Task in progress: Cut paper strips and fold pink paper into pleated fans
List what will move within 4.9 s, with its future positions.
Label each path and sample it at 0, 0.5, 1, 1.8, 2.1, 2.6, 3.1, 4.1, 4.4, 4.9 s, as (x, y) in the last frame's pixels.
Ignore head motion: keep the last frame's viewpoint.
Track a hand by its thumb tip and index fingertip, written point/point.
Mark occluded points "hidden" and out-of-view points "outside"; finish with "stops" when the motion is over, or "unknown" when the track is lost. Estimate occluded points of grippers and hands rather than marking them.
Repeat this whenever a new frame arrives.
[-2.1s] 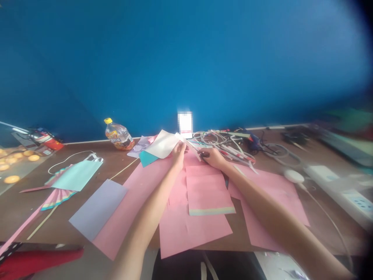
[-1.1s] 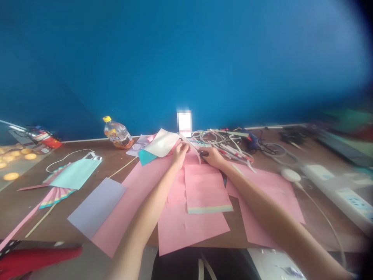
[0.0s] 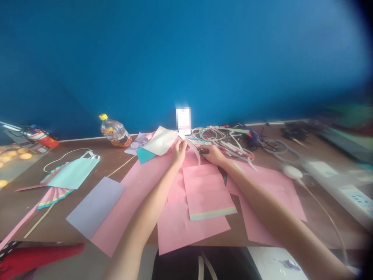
black-handled scissors: (203, 150) (202, 150) (202, 150) (203, 150) (203, 150) (204, 149) (204, 148) (205, 143) stops
left hand: (187, 141)/(188, 145) (188, 141)/(189, 146) (190, 142)/(190, 147) (191, 143)/(192, 147) (191, 143)/(192, 147) (192, 144)/(192, 147) (192, 144)/(192, 147) (182, 140)/(182, 145) (187, 141)/(187, 144) (198, 148)/(199, 144)
right hand: (201, 154)/(196, 151) (203, 154)/(197, 151) (202, 153)/(197, 151) (202, 153)/(197, 151) (201, 153)/(197, 151) (202, 153)/(197, 150) (201, 150)/(199, 148) (201, 150)/(201, 143) stops

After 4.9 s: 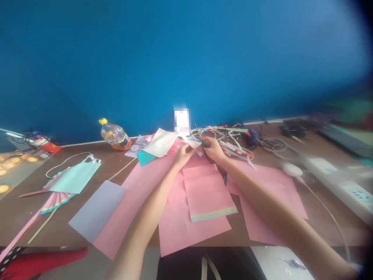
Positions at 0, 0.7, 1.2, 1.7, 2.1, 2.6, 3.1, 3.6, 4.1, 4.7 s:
black-handled scissors: (203, 144) (202, 146) (201, 147) (199, 151) stops
white paper strip: (191, 143) (190, 146) (178, 133) (172, 128) (172, 124) (174, 125) (175, 126) stops
left hand: (197, 149)/(197, 144) (194, 148)/(192, 144) (191, 146)/(184, 137) (187, 140)/(176, 129) (188, 140)/(178, 127) (189, 142)/(179, 128) stops
right hand: (198, 149)/(199, 142) (198, 151)/(198, 144) (196, 151)/(197, 148) (196, 154)/(195, 152) stops

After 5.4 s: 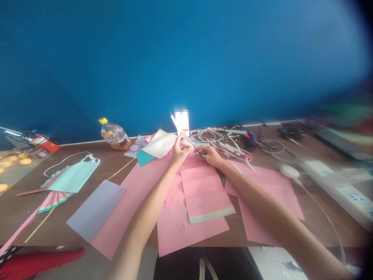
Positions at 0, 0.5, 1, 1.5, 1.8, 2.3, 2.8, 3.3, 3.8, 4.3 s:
white paper strip: (179, 129) (177, 132) (176, 131) (178, 131) (180, 133) (180, 133) (185, 136) stops
left hand: (193, 147)/(183, 130) (182, 139)/(179, 131) (185, 140)/(178, 131) (189, 143)/(182, 131) (190, 143)/(183, 132) (190, 144)/(182, 131) (194, 147)/(185, 132) (194, 147)/(185, 132) (185, 140)/(182, 133) (184, 140)/(180, 134)

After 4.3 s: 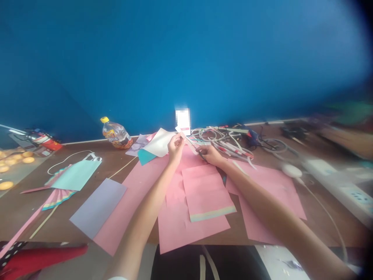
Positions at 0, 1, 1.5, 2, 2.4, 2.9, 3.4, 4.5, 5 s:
white paper strip: (183, 135) (188, 140) (190, 142) (191, 143) (192, 144) (192, 144) (191, 145) (193, 146) (195, 148)
left hand: (185, 139)/(181, 133) (190, 141)/(183, 133) (192, 142)/(184, 133) (193, 144)/(186, 133) (194, 145)/(187, 133) (195, 146)/(187, 133) (188, 140)/(186, 132) (192, 142)/(187, 132) (194, 144)/(187, 132)

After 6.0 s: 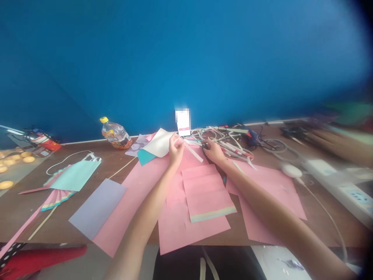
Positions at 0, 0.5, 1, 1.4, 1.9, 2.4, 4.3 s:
white paper strip: (193, 152) (194, 152) (191, 148) (194, 148) (192, 147) (192, 148) (186, 139)
left hand: (185, 142)/(177, 133) (187, 143)/(177, 133) (181, 140)/(180, 136) (192, 147)/(196, 144) (192, 146)/(194, 147) (193, 146)/(191, 145) (191, 145)/(185, 136)
right hand: (204, 148)/(202, 144) (197, 150)/(197, 143) stops

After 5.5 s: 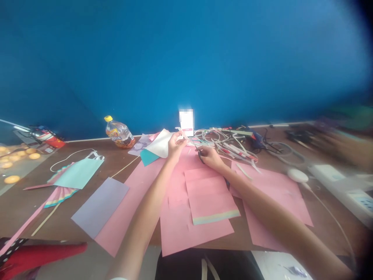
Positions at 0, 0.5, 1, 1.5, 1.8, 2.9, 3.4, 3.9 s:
black-handled scissors: (200, 152) (200, 152) (200, 153) (200, 152) (200, 151) (205, 132) (223, 119) (205, 127)
white paper strip: (182, 132) (186, 135) (187, 137) (187, 138) (185, 136) (187, 143) (187, 136) (189, 133)
small white glue tube: hidden hidden hidden hidden hidden (199, 127) (209, 121) (198, 132)
left hand: (188, 140)/(184, 133) (189, 141)/(185, 132) (190, 143)/(186, 133) (190, 143)/(186, 133) (188, 141)/(183, 132) (190, 145)/(189, 141) (188, 135)/(187, 132) (197, 134)/(194, 130)
right hand: (200, 156)/(196, 152) (200, 157)/(195, 153) (201, 157)/(195, 153) (200, 157)/(195, 153) (200, 155)/(196, 151) (206, 137)/(206, 132) (212, 124)/(216, 116) (199, 135)/(201, 126)

